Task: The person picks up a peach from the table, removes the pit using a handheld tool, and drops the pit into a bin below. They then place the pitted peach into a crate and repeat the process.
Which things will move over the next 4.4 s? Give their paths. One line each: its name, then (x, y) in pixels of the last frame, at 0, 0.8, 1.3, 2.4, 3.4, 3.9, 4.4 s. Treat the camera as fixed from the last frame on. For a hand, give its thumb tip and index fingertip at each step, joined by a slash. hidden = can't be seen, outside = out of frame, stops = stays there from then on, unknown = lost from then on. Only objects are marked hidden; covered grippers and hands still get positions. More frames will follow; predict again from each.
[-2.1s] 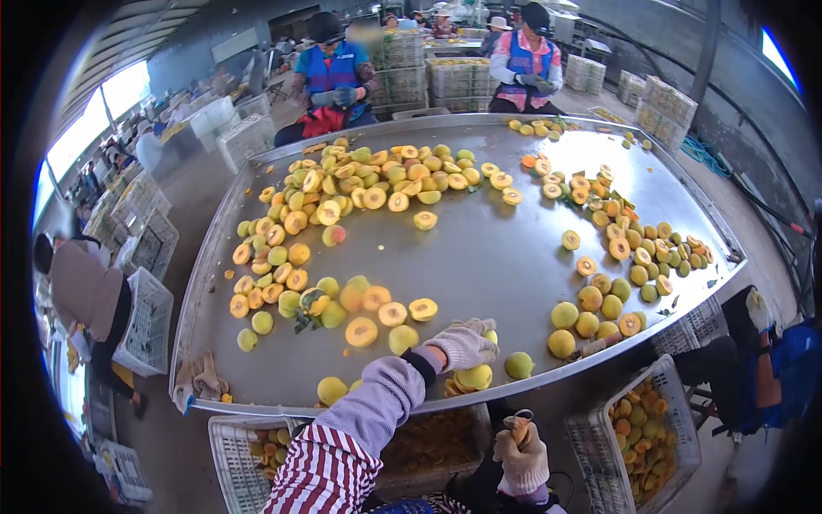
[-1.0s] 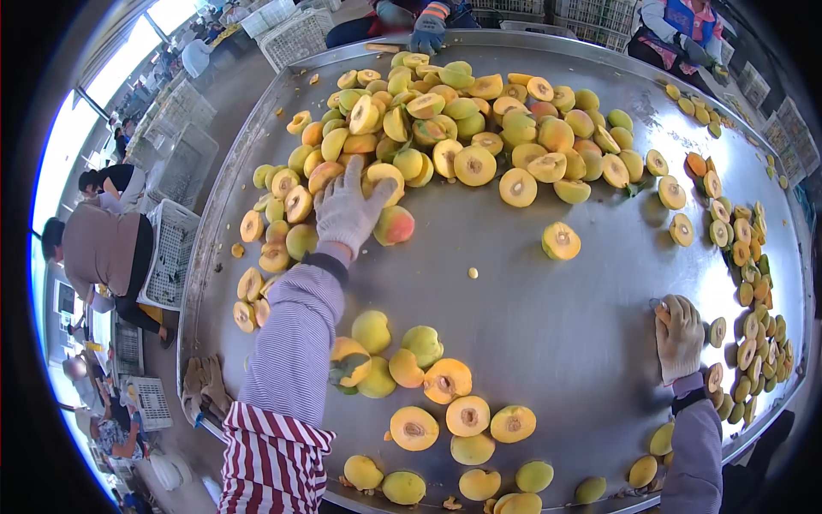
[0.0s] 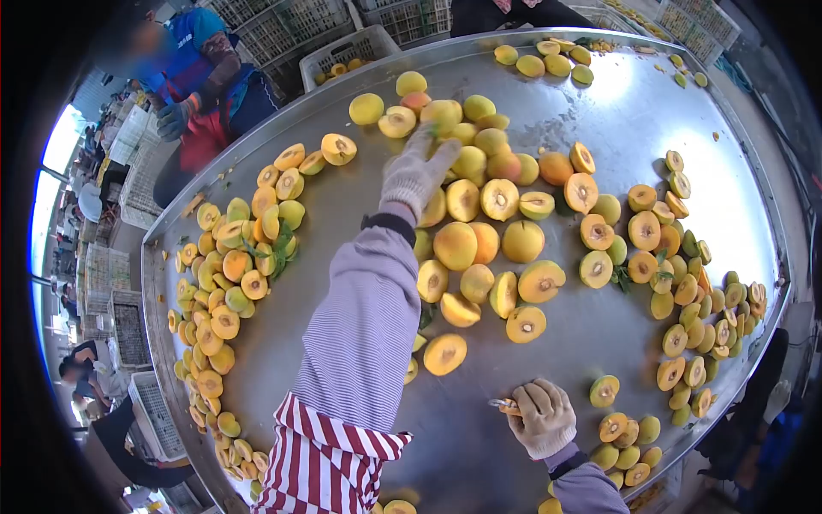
wooden-handled pitting tool: (506, 407) (509, 404) (509, 406) (530, 388) outside outside hidden
large heap of peach halves: (488, 212) (563, 193) (598, 207) hidden hidden hidden hidden
small heap of peach halves: (347, 494) (347, 494) (347, 494) (347, 494) (347, 494) (370, 501) (374, 498)
left hand: (443, 150)/(416, 137) (532, 245)/(504, 177) (429, 406)/(424, 358) (263, 470)/(246, 454) outside outside (245, 498)/(229, 484)
right hand: (516, 405)/(522, 391) (516, 402)/(525, 389) (516, 406)/(524, 392) (524, 394)/(533, 379) outside outside outside

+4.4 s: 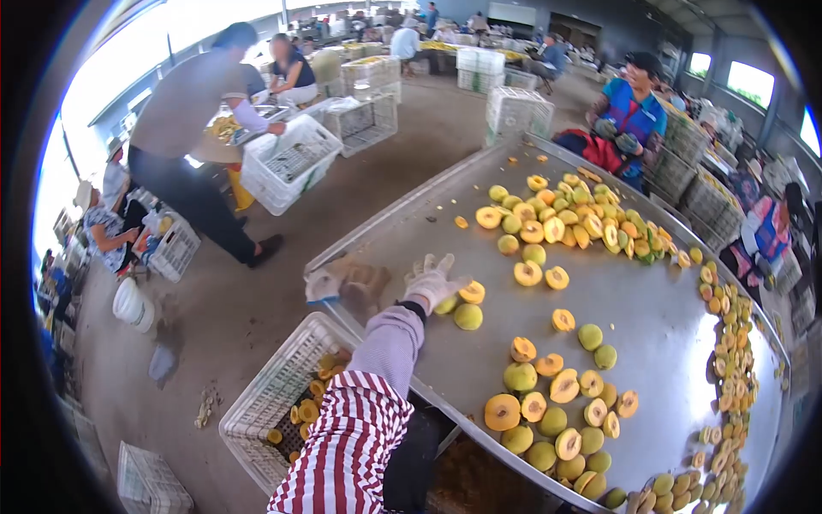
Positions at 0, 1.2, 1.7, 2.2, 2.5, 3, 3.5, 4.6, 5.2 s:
yellow-green peach half: hidden hidden hidden hidden hidden (523, 494) outside outside outside
large orange peach half: (502, 411) (502, 411) (502, 411) (528, 455) (535, 444) stops
small heap of peach halves: (565, 405) hidden hidden (590, 425) (594, 422) (602, 433) stops

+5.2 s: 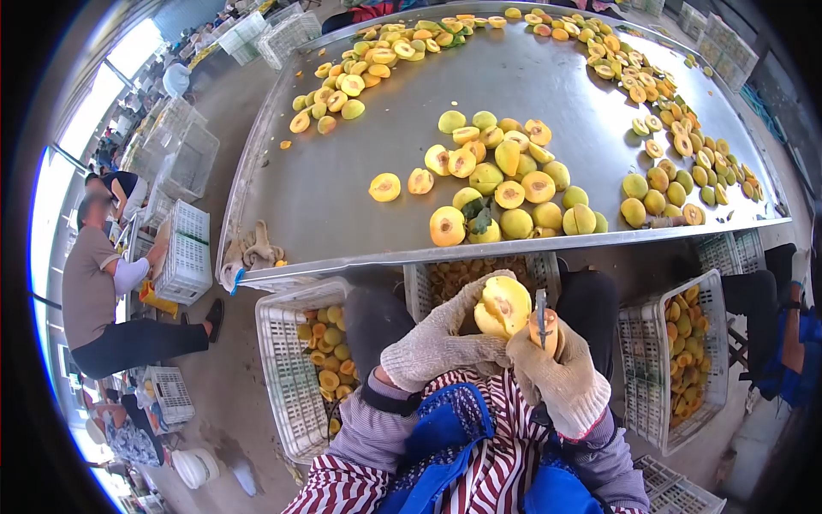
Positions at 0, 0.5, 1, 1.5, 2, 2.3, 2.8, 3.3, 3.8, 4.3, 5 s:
wooden-handled pitting tool: (543, 326) (493, 348) (487, 347) (523, 341) (506, 348) (501, 358) (502, 359) (521, 350) (511, 386) (491, 398) (493, 339)
yellow-green peach half: (502, 307) (451, 302) (474, 325) (504, 320) (480, 326) (478, 336) (481, 338) (507, 326) (482, 350) (494, 376) hidden
left hand: (504, 339)/(504, 275) (456, 309)/(466, 263) (445, 324)/(474, 280) (492, 342)/(505, 259) (446, 284)/(501, 281) (461, 274)/(505, 305) (449, 276)/(513, 307) (492, 332)/(505, 272) (523, 341)/(531, 326) (478, 367)/(514, 317) (426, 234)/(414, 199)
right hand: (511, 350)/(507, 345) (475, 369)/(492, 359) (469, 368)/(491, 362) (497, 364)/(490, 358) (489, 364)/(513, 356) (484, 370)/(508, 365) (481, 372)/(503, 358) (496, 370)/(498, 360) (484, 406)/(489, 412) (478, 425)/(478, 437) (473, 362)/(483, 371)

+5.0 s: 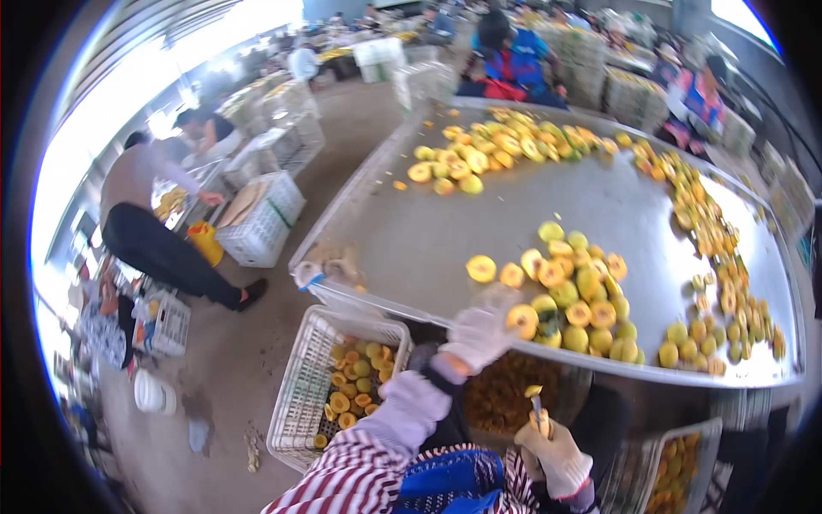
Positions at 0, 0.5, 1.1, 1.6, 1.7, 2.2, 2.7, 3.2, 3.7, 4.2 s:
wooden-handled pitting tool: (541, 419) (549, 402) (540, 396) (534, 397) (534, 402) (537, 414) (547, 420) (563, 416) (564, 407) (565, 399)
large orange peach half: (521, 321) (518, 315) (518, 343) (533, 361) (540, 361) (560, 376) (562, 377) (559, 378) (562, 376) (564, 374)
left hand: (513, 324)/(515, 293) (520, 318)/(511, 296) (507, 323)/(521, 311) (521, 346)/(532, 327) (528, 356)/(531, 328) (560, 361)/(571, 355) (571, 391)/(575, 357) (574, 386)/(573, 350) (583, 379)/(579, 359) (561, 345)/(568, 347)
right hand: (520, 432)/(522, 441) (529, 406)/(531, 412) (522, 400)/(533, 400) (520, 403)/(537, 398) (520, 403)/(534, 401) (530, 416)/(528, 427) (537, 419)/(532, 434) (530, 416)/(529, 429) (554, 415)/(538, 439) (526, 403)/(528, 415)

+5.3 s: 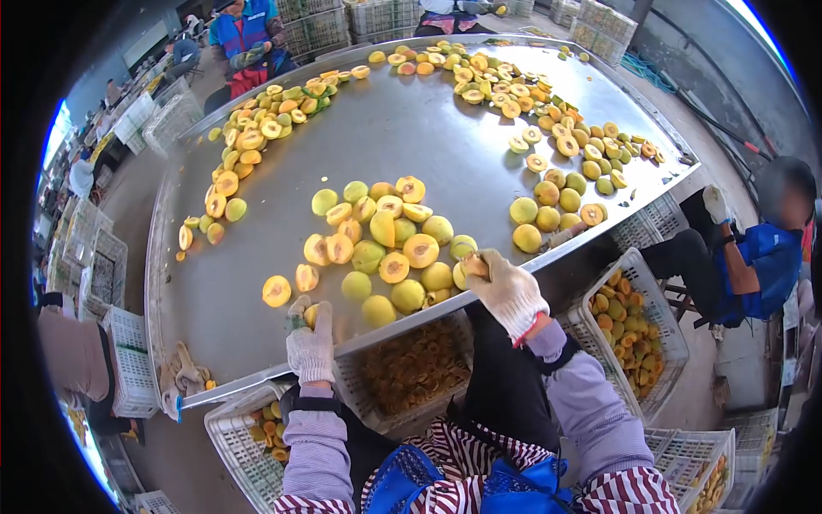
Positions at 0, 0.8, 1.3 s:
wooden-handled pitting tool: (475, 266) (500, 245) (500, 245)
small knife with wrapped handle: (564, 236) (556, 247) (549, 257)
right hand: (472, 272)/(480, 257) (538, 245)/(557, 243) (545, 267)/(543, 261)

